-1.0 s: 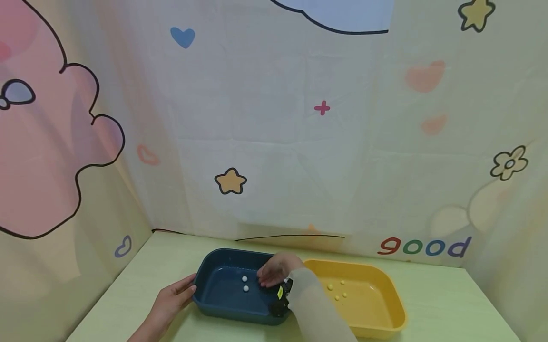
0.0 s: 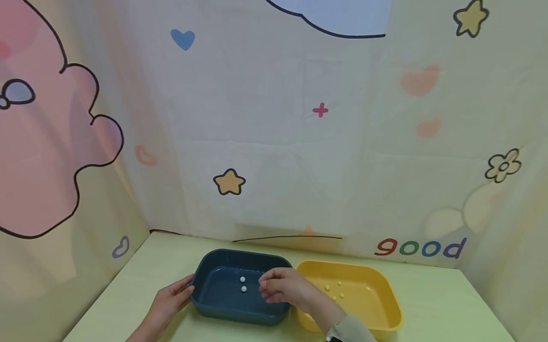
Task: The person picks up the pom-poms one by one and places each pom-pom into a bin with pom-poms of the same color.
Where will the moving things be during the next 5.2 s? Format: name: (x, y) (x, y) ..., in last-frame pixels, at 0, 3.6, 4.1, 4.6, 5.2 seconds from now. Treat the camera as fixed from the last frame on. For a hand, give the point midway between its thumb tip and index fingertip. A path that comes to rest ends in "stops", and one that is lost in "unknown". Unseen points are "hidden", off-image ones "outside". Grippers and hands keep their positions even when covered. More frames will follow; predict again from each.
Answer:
yellow pom-pom: hidden hidden (326, 330) (344, 300) (360, 280)
right hand: (264, 276) (302, 339) (326, 321) (341, 293) (356, 274)

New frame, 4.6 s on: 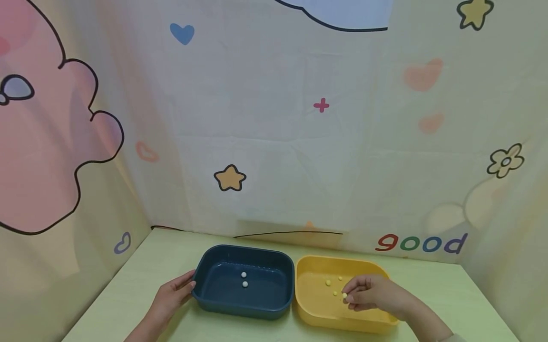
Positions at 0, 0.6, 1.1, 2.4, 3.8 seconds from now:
yellow pom-pom: (344, 295) (361, 275) (360, 269) (354, 286) (347, 295)
right hand: (341, 289) (357, 269) (357, 263) (350, 279) (346, 288)

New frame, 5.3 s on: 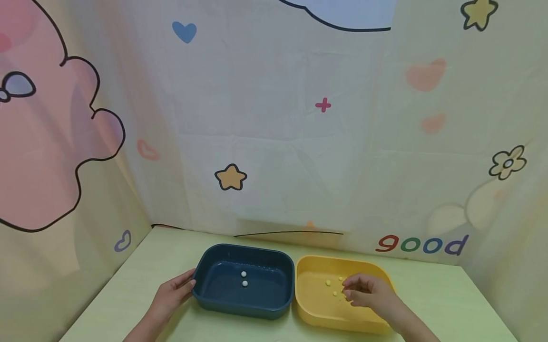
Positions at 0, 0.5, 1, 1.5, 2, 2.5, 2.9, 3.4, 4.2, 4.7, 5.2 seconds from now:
large white pom-pom: hidden hidden outside (278, 341) (279, 341) (279, 340) (281, 338) (283, 324) (282, 278) (276, 263) (267, 255)
right hand: (341, 282) (318, 309) (297, 328) (287, 332) (283, 333) (282, 333) (284, 331) (286, 316) (284, 273) (279, 258) (271, 251)

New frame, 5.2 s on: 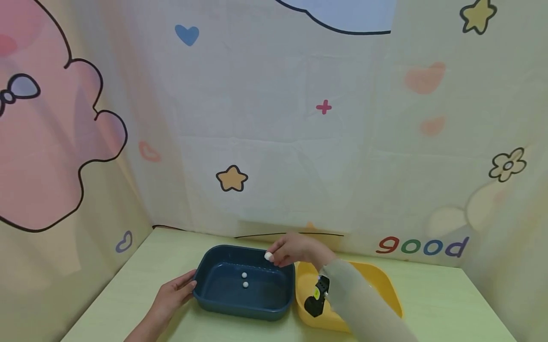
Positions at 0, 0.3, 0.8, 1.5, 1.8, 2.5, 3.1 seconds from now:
large white pom-pom: (268, 256) (266, 254) (262, 260) (257, 275) (259, 279) (258, 283) (255, 292)
right hand: (272, 252) (269, 251) (266, 256) (261, 268) (263, 272) stops

